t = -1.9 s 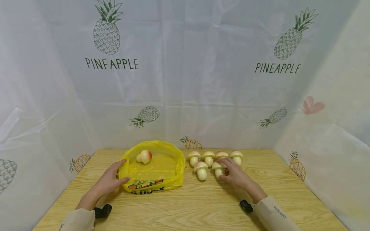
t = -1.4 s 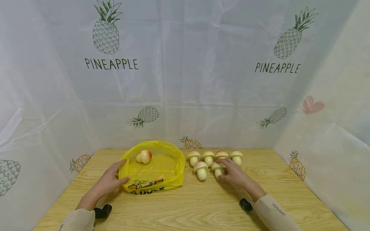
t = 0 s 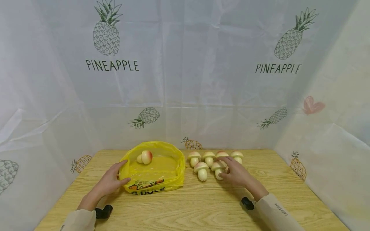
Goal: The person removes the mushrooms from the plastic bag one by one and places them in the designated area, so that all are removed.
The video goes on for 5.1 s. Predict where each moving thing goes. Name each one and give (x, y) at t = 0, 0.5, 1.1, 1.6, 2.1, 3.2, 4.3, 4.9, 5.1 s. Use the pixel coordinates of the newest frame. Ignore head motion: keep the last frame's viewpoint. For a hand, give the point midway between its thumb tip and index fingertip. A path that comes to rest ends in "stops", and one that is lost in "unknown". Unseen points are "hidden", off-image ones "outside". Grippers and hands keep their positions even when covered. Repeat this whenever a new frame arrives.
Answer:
cream toy mushroom with reddish cap: (145, 157) (145, 157) (145, 157) (145, 157) (145, 157) (145, 157) (141, 164) stops
left hand: (127, 171) (126, 172) (125, 178) stops
right hand: (219, 169) (213, 164) (193, 168) (174, 168) (159, 165) (141, 163) (138, 169) (140, 169) (141, 169)

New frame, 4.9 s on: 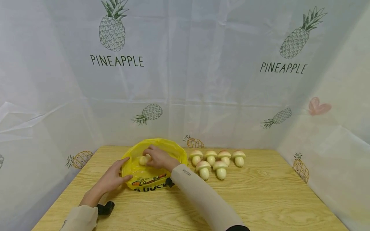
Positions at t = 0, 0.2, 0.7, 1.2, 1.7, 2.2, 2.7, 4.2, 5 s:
cream toy mushroom with reddish cap: (145, 160) (145, 160) (148, 160) (147, 160) (148, 162) (149, 162) (149, 161) (162, 159) (181, 157)
right hand: (143, 162) (144, 162) (148, 160) (147, 159) (148, 158) (145, 162) (146, 162) (159, 160) (181, 159)

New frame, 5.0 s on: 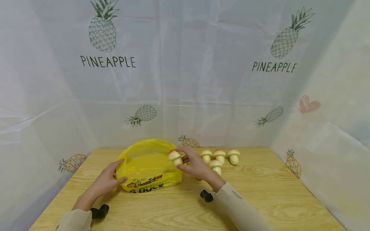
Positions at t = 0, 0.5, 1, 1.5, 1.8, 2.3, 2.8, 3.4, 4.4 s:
cream toy mushroom with reddish cap: (176, 157) (194, 156) (213, 155) (227, 156) (232, 157) (231, 162) (231, 165) stops
right hand: (176, 160) (196, 158) (215, 158) (231, 159) (235, 159) (235, 164) stops

